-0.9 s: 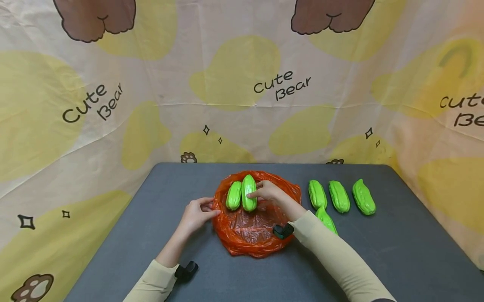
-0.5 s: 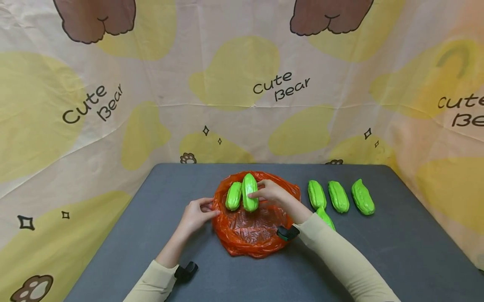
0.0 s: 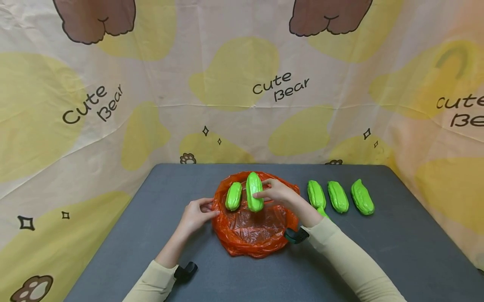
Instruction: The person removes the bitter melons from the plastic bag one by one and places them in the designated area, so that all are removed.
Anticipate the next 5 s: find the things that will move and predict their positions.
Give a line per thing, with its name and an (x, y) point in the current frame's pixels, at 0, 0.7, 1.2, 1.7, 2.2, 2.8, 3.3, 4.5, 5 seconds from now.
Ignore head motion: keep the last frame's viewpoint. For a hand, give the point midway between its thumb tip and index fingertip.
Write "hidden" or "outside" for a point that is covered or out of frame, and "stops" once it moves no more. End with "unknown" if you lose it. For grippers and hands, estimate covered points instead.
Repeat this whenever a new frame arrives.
green bitter melon: (254, 191) (264, 191) (274, 191) (286, 189) (296, 188) (311, 190) (321, 195) (344, 215) (350, 224)
right hand: (254, 189) (264, 187) (275, 187) (287, 185) (298, 185) (312, 187) (323, 192) (346, 211) (352, 220)

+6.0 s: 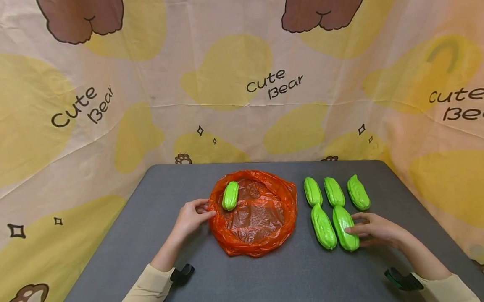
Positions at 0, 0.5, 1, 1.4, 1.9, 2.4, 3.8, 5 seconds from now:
right hand: (348, 223) (350, 225) (351, 225) (353, 224) (351, 208) (333, 195) (279, 184) (247, 185)

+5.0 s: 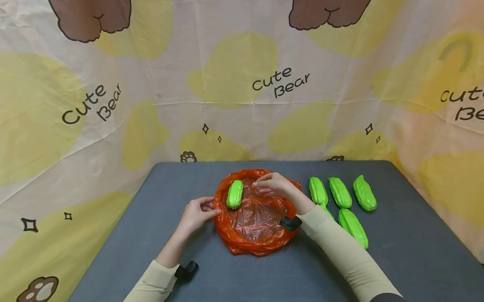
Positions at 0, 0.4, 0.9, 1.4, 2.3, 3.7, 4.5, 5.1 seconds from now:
green bitter melon: (234, 194) (234, 194) (234, 194) (234, 194) (234, 195) (243, 190) (254, 187) (270, 184)
right hand: (252, 183) (244, 185) (236, 190) (232, 192) (231, 194) (239, 190) (252, 186) (271, 182)

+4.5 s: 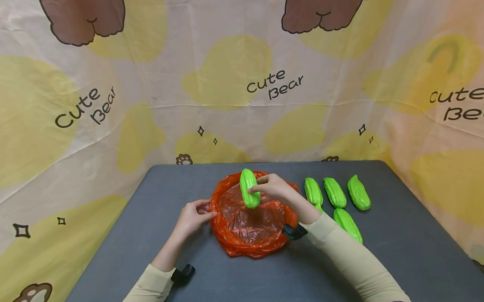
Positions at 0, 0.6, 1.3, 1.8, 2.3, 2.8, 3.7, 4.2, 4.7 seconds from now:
green bitter melon: (250, 188) (265, 185) (290, 186) (308, 189) (325, 191) (342, 195) (362, 211) (369, 220) (370, 226)
right hand: (247, 187) (266, 183) (291, 185) (309, 186) (326, 188) (344, 192) (366, 208) (374, 217) (375, 222)

